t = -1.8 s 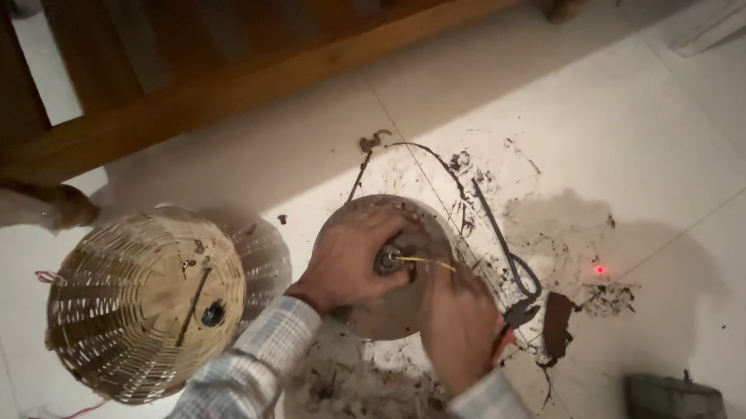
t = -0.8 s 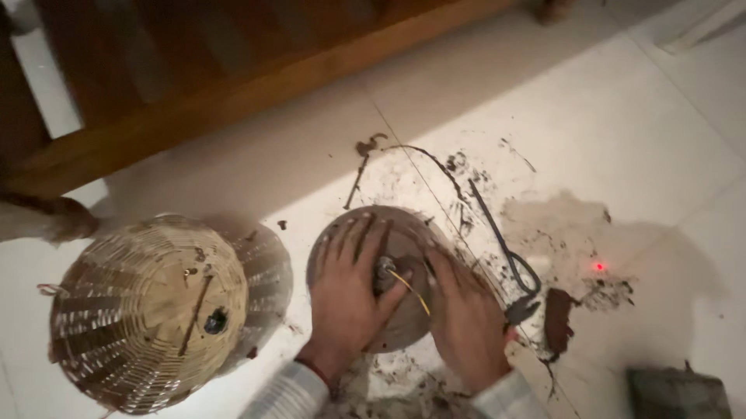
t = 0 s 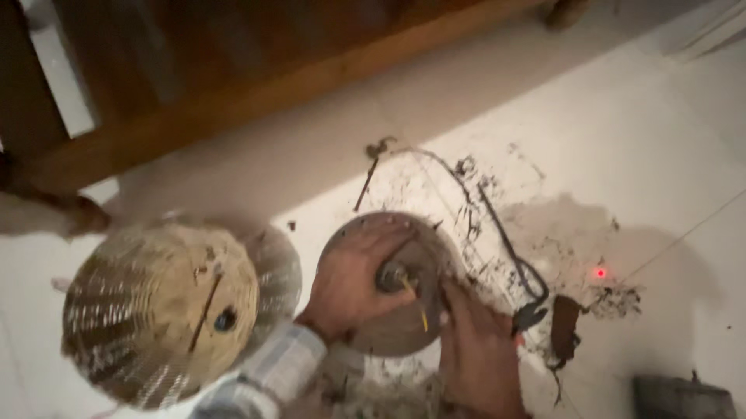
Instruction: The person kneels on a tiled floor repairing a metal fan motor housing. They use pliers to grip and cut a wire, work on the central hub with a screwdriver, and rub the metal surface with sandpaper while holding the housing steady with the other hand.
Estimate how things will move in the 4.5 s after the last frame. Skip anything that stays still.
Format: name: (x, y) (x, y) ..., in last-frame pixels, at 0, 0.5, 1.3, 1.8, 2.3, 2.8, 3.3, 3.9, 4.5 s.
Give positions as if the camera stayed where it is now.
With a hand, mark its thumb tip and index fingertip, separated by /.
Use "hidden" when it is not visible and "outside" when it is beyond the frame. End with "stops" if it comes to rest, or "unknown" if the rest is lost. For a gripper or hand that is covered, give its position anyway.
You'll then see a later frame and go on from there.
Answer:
round metal fan motor housing: (389, 284) (392, 283) (392, 274) (394, 271) stops
small piece of brown sandpaper: (455, 283) (445, 252) (458, 276) (458, 258) (465, 266) (447, 307) (463, 260) (453, 298) (465, 268)
left hand: (413, 293)/(409, 230) (409, 293)/(414, 235) (427, 275)/(404, 222) (415, 278)/(426, 233) (418, 274)/(429, 230) (421, 266)/(411, 211) (424, 261)/(403, 212) (430, 271)/(411, 214) (426, 268)/(410, 216)
right hand: (447, 306)/(448, 264) (438, 282)/(437, 240) (452, 310)/(454, 269) (453, 303)/(453, 259) (459, 304)/(458, 267) (445, 332)/(443, 295) (458, 316)/(451, 274) (450, 326)/(444, 285) (457, 321)/(453, 272)

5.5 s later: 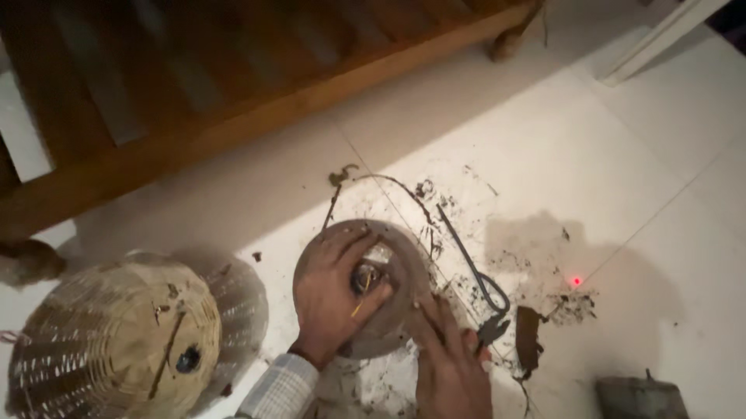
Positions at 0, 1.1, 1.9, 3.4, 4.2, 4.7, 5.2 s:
round metal fan motor housing: (362, 287) (367, 294) (371, 298) (373, 298) (369, 294) (373, 295) (371, 280)
small piece of brown sandpaper: (427, 301) (435, 273) (439, 277) (441, 279) (434, 262) (438, 267) (445, 276)
left hand: (391, 288)/(372, 238) (388, 306)/(379, 239) (389, 312)/(391, 247) (389, 316)/(399, 251) (388, 309)/(390, 243) (395, 309)/(395, 244) (401, 274)/(359, 224)
right hand: (431, 356)/(416, 308) (451, 331)/(425, 281) (452, 316)/(425, 282) (449, 329)/(426, 283) (437, 307)/(426, 266) (438, 310)/(430, 271) (444, 298)/(448, 266)

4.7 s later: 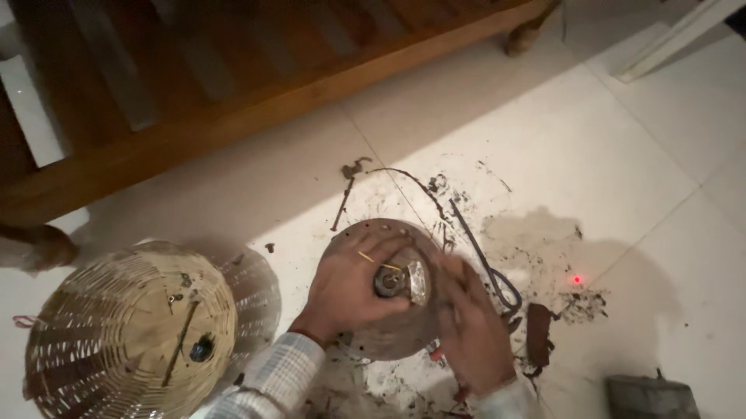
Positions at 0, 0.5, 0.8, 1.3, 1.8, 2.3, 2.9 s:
round metal fan motor housing: (384, 289) (382, 274) (380, 274) (386, 271) stops
small piece of brown sandpaper: (449, 262) (456, 272) (461, 287) (449, 284) (433, 278) (427, 274) (434, 261)
left hand: (406, 303)/(406, 238) (412, 268)/(371, 217) (376, 293)/(351, 228) (402, 277)/(354, 220) (389, 311)/(350, 224) (393, 316)/(347, 230) (398, 317)/(348, 232)
right hand: (448, 305)/(440, 266) (454, 294)/(459, 262) (473, 305)/(463, 278) (464, 294)/(461, 283) (427, 282)/(441, 251) (417, 287)/(424, 275) (423, 266)/(440, 251)

